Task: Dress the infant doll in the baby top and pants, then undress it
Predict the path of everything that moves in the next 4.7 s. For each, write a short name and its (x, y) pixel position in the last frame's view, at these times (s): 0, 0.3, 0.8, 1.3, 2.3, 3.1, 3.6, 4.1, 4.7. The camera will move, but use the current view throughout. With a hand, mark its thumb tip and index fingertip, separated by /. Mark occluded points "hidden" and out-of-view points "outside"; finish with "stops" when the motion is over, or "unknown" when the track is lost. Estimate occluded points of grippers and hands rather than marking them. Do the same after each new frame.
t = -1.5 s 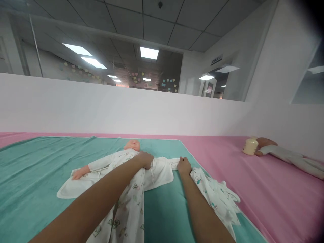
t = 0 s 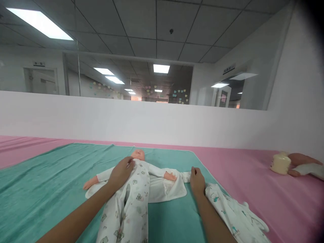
infant doll with white cloth body: (135, 173) (132, 172) (132, 172) (132, 172) (133, 175) (133, 177) (134, 179) (130, 184) (130, 184)
white baby pants with gray-green print: (127, 206) (127, 206) (125, 200) (125, 199) (125, 209) (124, 224) (127, 236) outside outside
left hand: (133, 163)/(134, 161) (116, 175)/(118, 172) (116, 180)/(118, 170) (109, 201)/(120, 170) (117, 199)/(121, 171) (116, 196)/(118, 190) unknown
right hand: (194, 168)/(191, 172) (170, 170)/(169, 171) (147, 195)/(153, 168) (146, 196)/(150, 168) (145, 200)/(149, 174) (145, 198)/(148, 175) (150, 190)/(147, 190) (145, 232)/(141, 203) (141, 223)/(145, 232)

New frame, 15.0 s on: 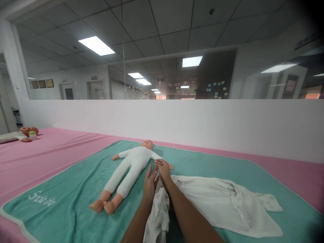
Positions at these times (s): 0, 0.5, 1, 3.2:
white baby top with gray-green print: (215, 200) (207, 201) (214, 201) (249, 203)
white baby pants with gray-green print: (158, 216) (158, 216) (158, 216) (166, 217)
left hand: (156, 171)/(151, 165) (164, 181)/(162, 174) (163, 179)/(156, 174) outside/(168, 218)
right hand: (158, 164)/(156, 161) (209, 189)/(204, 182) (250, 195)/(256, 196) (239, 192)/(233, 187)

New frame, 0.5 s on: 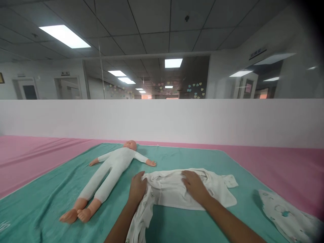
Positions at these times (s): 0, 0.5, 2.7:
white baby top with gray-green print: (180, 189) (187, 188) (209, 184)
white baby pants with gray-green print: (142, 217) (142, 217) (148, 212)
left hand: (145, 179)/(145, 172) (145, 177)/(138, 173) outside/(148, 212)
right hand: (185, 179)/(182, 174) (217, 178)/(221, 178) (206, 177)/(203, 174)

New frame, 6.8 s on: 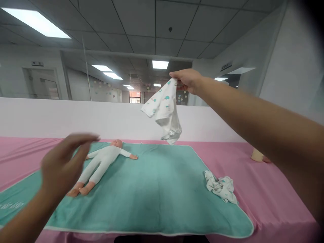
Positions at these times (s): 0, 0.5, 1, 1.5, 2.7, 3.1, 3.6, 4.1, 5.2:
white baby top with teal print: (166, 110) (150, 137) (140, 113) (183, 135) (159, 172) (162, 190) (162, 172) (160, 171) (159, 171)
left hand: (93, 137)/(105, 131) (165, 78)/(165, 73) (121, 56)/(129, 52) (163, 104)/(166, 101) (142, 157)/(141, 161) (145, 167)/(139, 171) (150, 155)/(146, 157) (148, 155)/(145, 156) (153, 160)/(153, 156)
right hand: (170, 75)/(173, 77) (171, 66)/(173, 75) (173, 106)/(173, 108) (157, 91)/(159, 90) (180, 164)/(183, 167) (176, 164)/(181, 169) (174, 153)/(177, 157) (176, 153)/(176, 154) (158, 160)/(161, 155)

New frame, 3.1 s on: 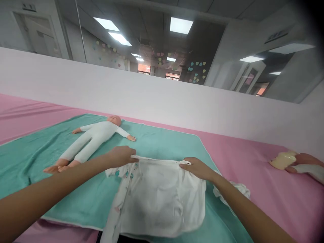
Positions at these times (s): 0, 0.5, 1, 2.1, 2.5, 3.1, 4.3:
white baby top with teal print: (157, 194) (161, 162) (159, 159) (158, 160) (157, 159) stops
left hand: (139, 159)/(131, 161) (149, 140)/(144, 142) (147, 139)/(144, 140) (153, 146)/(153, 141) (150, 145)/(153, 143) (148, 145)/(151, 140) (159, 159)/(159, 151)
right hand: (182, 164)/(187, 170) (179, 143)/(182, 148) (181, 143)/(181, 144) (158, 147)/(163, 142) (158, 146)/(161, 140) (150, 151)/(151, 145) (159, 151)/(158, 144)

